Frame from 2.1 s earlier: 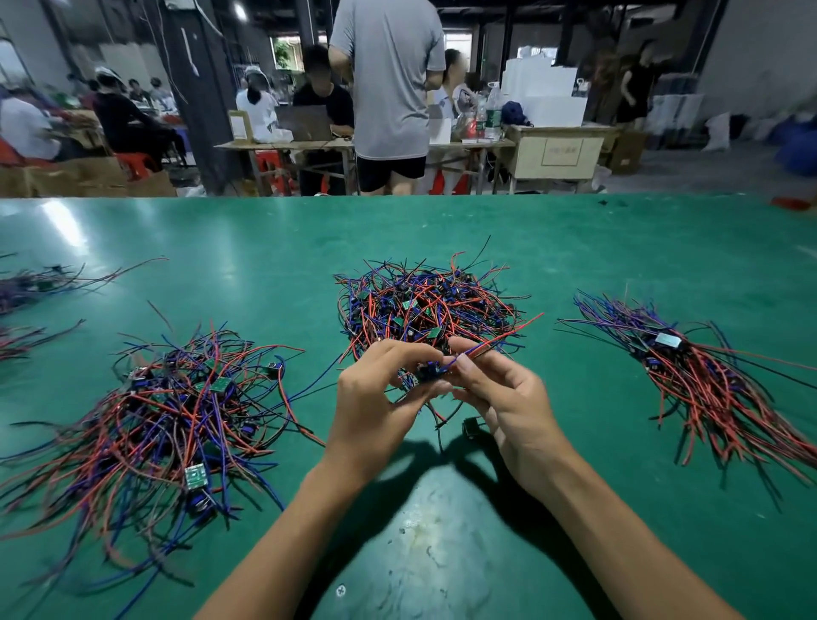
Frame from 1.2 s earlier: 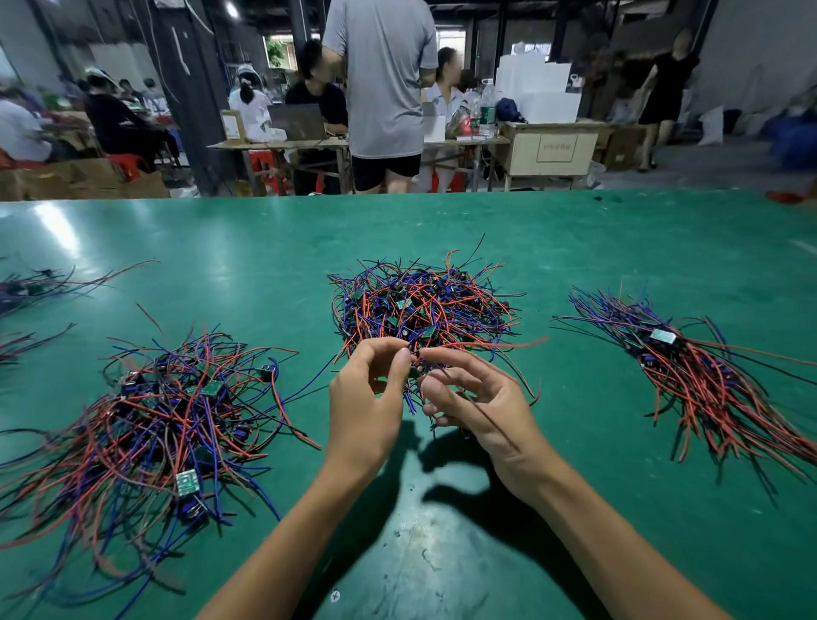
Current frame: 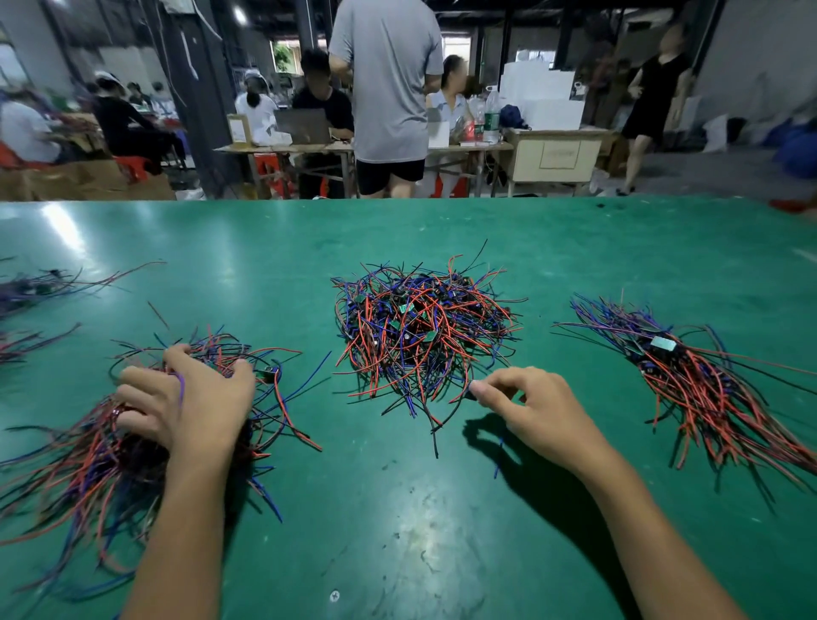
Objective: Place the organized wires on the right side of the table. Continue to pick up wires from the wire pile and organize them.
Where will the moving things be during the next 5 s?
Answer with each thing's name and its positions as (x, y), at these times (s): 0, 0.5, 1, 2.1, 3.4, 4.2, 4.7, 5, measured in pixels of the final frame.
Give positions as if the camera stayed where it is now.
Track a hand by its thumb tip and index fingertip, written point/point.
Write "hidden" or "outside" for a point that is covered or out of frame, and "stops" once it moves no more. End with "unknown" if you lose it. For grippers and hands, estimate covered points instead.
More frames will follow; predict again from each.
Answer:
small circuit board with red and blue wires: (471, 394) (475, 375) (438, 380) (441, 375) hidden hidden hidden hidden
small circuit board with red and blue wires: hidden hidden hidden hidden (504, 398) (439, 379) hidden hidden
left hand: (237, 363)/(180, 357) (273, 301)/(266, 285) (442, 396)/(438, 382) (434, 384)/(438, 367) (171, 329)/(157, 317) (435, 361)/(441, 367) (266, 325)/(271, 309) (380, 354)/(393, 348)
right hand: (469, 383)/(475, 405) (471, 369)/(474, 383) (445, 374)/(443, 402) (459, 376)/(457, 376) (516, 416)/(513, 381) (437, 385)/(454, 359) (458, 373)/(463, 379) (464, 372)/(467, 380)

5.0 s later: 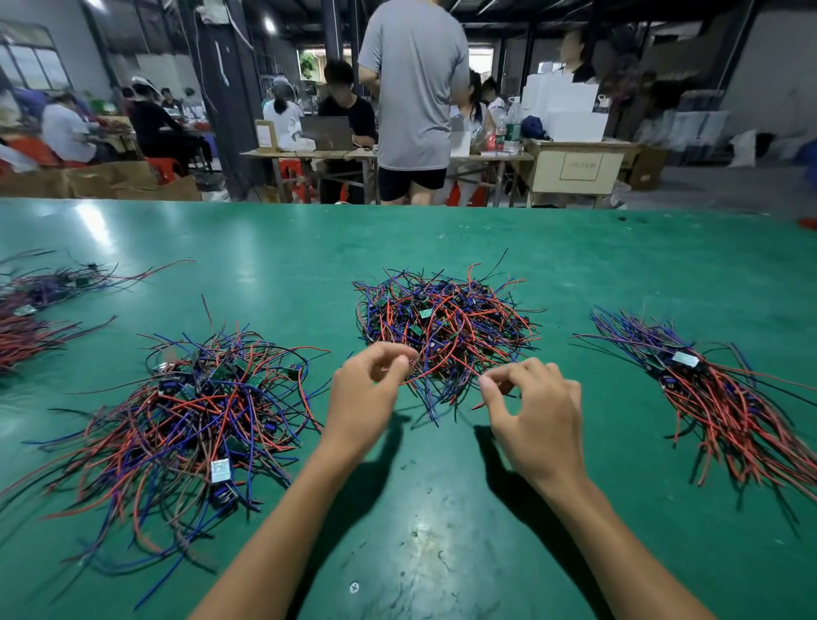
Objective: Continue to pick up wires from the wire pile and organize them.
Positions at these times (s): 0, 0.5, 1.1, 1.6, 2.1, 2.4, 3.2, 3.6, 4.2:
small circuit board with red and blue wires: hidden (453, 371) (412, 354) (417, 360) (241, 345) hidden hidden hidden hidden
small circuit board with red and blue wires: hidden hidden hidden hidden hidden hidden (445, 387) (454, 384) (446, 363)
left hand: (403, 357)/(415, 351) (455, 383)/(452, 367) (402, 332)/(418, 356) (410, 344)/(437, 363) (198, 323)/(237, 285) (332, 337)/(318, 280) (448, 378)/(437, 357) (455, 368)/(446, 362) (450, 343)/(450, 354)
right hand: (484, 378)/(486, 386) (518, 360)/(506, 366) (528, 345)/(516, 359) (532, 349)/(540, 343) (455, 403)/(460, 372) (452, 375)/(457, 389) (463, 389)/(451, 379) (470, 393)/(450, 367) (486, 377)/(475, 367)

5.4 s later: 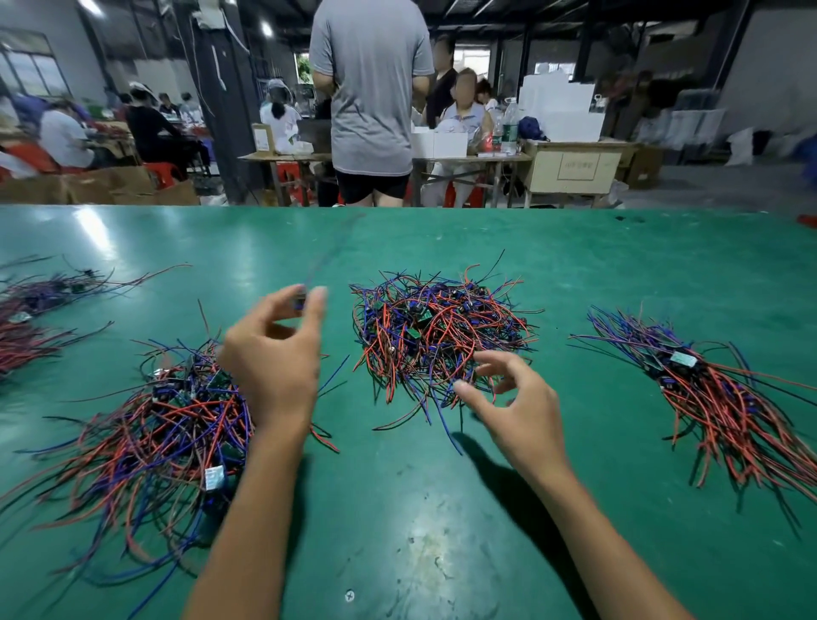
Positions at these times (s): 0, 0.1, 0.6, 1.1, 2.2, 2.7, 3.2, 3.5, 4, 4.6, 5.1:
small circuit board with red and blue wires: (300, 302) (239, 330) hidden hidden hidden hidden hidden hidden hidden hidden hidden
small circuit board with red and blue wires: hidden hidden hidden hidden (496, 371) (363, 266) hidden hidden hidden hidden hidden
small circuit board with red and blue wires: hidden hidden hidden hidden hidden (470, 410) (484, 404) (485, 399) (449, 394) hidden hidden
left hand: (316, 288)/(305, 284) (248, 312)/(232, 313) (351, 340)/(350, 326) (426, 381)/(428, 383) (484, 400)/(482, 391) (361, 314)/(366, 304) (250, 315)/(272, 303) (420, 348)/(423, 337) (445, 372)/(459, 378) (279, 331)/(261, 298) (398, 348)/(411, 343)
right hand: (454, 383)/(473, 358) (443, 406)/(463, 380) (481, 387)/(501, 375) (498, 375)/(506, 364) (500, 360)/(486, 349) (479, 363)/(475, 344) (479, 402)/(494, 400) (486, 399)/(490, 416) (449, 384)/(445, 394) (481, 380)/(484, 381) (487, 353)/(490, 359)

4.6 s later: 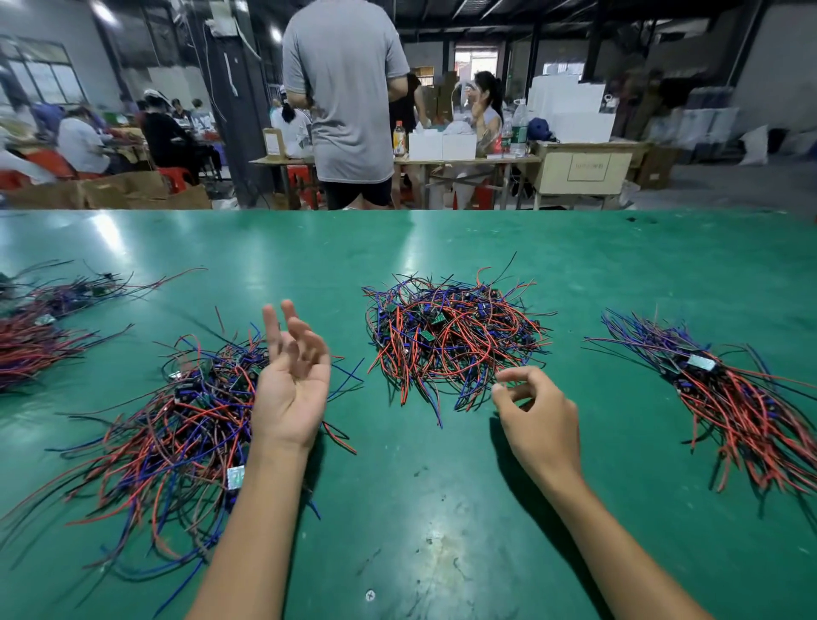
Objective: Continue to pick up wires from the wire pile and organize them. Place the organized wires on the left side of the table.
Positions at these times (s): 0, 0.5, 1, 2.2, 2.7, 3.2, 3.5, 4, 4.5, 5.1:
small circuit board with red and black wires: hidden (492, 366) (460, 374) (209, 346) (338, 418) (361, 421) (359, 421) (347, 431) stops
small circuit board with red and blue wires: hidden hidden hidden hidden (471, 369) (463, 372) (436, 368) (307, 316) hidden hidden
small circuit board with red and blue wires: hidden hidden hidden hidden hidden hidden hidden hidden (495, 388) (515, 415)
left hand: (297, 334)/(280, 302) (414, 351)/(427, 346) (457, 380)/(467, 375) (275, 332)/(245, 298) (444, 379)/(443, 333) (476, 389)/(465, 363) (463, 378)/(458, 361) (314, 316)/(327, 298) (353, 351)/(342, 318) (468, 379)/(472, 398)
right hand: (496, 383)/(500, 383) (501, 355)/(504, 362) (500, 371)/(480, 408) (473, 398)/(476, 407) (512, 361)/(507, 368) (492, 379)/(484, 389) (503, 365)/(489, 367) (512, 370)/(499, 365) (474, 366)/(481, 384) (437, 439)/(448, 451)

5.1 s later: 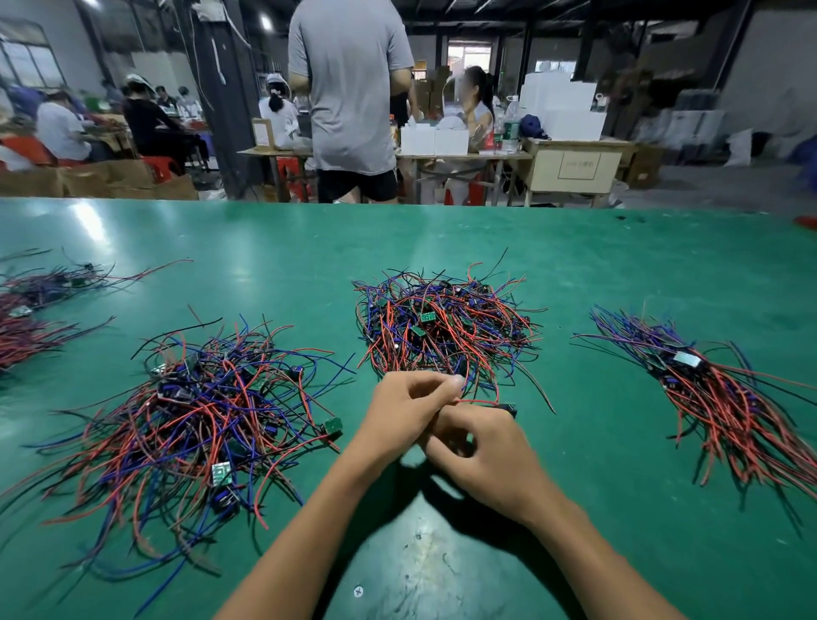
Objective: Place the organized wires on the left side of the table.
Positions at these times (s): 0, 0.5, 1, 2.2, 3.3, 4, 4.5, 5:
small circuit board with red and blue wires: (506, 410) (503, 377) (264, 264) (146, 362) stops
small circuit board with red and blue wires: hidden hidden hidden (415, 387) (475, 387) (460, 406) (447, 408) (463, 412)
left hand: (459, 374)/(462, 393) (453, 385)/(455, 381) (293, 318)/(291, 301) (429, 367)/(438, 364) (464, 402)/(470, 417) (461, 395)/(475, 405) (459, 389)/(464, 407) (466, 402)/(470, 414)
right hand: (427, 434)/(439, 446) (425, 433)/(439, 440) (480, 370)/(481, 356) (534, 358)/(507, 385) (487, 359)/(464, 361) (464, 382)/(455, 383) (463, 385)/(443, 382) (481, 375)/(462, 379)

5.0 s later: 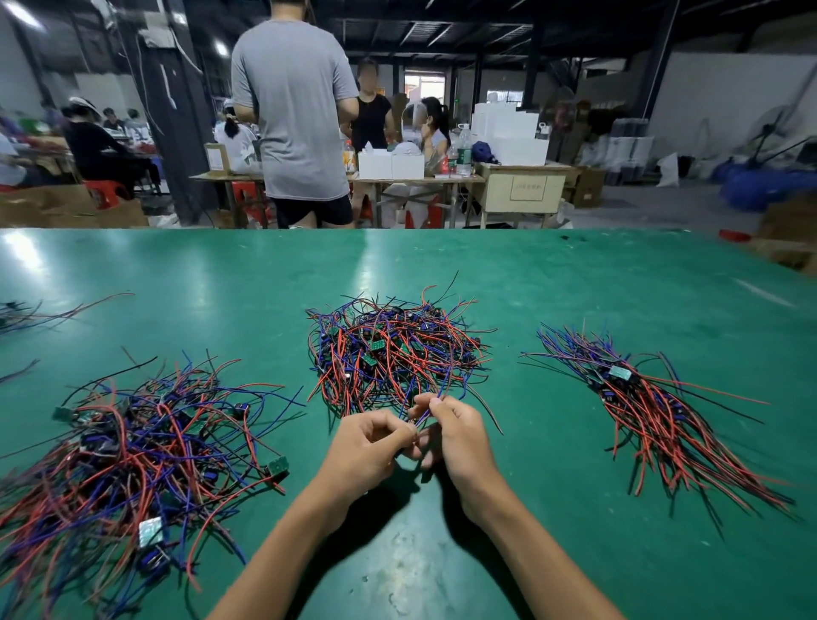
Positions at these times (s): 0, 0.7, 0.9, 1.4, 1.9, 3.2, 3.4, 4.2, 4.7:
small circuit board with red and blue wires: (411, 441) (402, 455) (403, 470) (379, 401) (377, 390) (427, 448) (436, 443) (400, 461) (382, 493)
left hand: (413, 431)/(416, 443) (414, 440)/(413, 456) (426, 455)/(419, 469) (372, 376)/(394, 380) (369, 372)/(373, 392) (428, 454)/(441, 437) (433, 429)/(450, 432) (416, 442)/(411, 455) (411, 484)/(400, 486)
right hand: (429, 402)/(409, 407) (444, 395)/(425, 393) (478, 385)/(466, 380) (379, 429)/(387, 408) (390, 406)/(395, 398) (429, 396)/(414, 400) (422, 397)/(405, 402) (413, 417)/(392, 416) (457, 395)/(440, 397)

